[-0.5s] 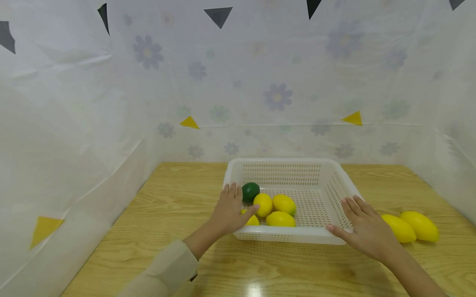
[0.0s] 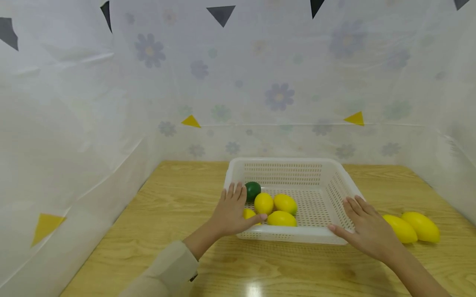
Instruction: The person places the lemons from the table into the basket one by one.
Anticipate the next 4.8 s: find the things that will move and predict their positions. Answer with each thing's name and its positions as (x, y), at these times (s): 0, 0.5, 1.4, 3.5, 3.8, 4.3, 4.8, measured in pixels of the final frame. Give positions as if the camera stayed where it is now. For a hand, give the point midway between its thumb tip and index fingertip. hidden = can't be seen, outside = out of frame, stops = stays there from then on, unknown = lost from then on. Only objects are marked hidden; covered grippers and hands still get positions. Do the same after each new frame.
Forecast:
large yellow lemon: (399, 229) (399, 229) (399, 229) (393, 226) stops
right hand: (340, 213) (343, 208) (347, 207) (385, 224) stops

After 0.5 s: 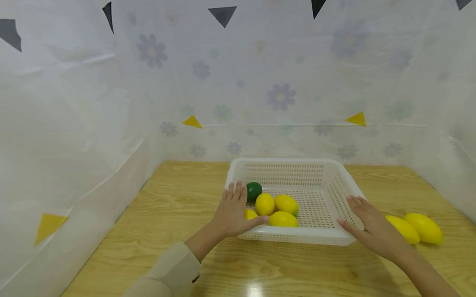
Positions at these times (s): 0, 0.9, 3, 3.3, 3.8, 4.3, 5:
large yellow lemon: (402, 230) (402, 230) (395, 227) (395, 226) (394, 226) (393, 226) (389, 228)
right hand: (345, 209) (348, 208) (387, 225) (389, 227) (388, 227) (385, 226) (379, 227)

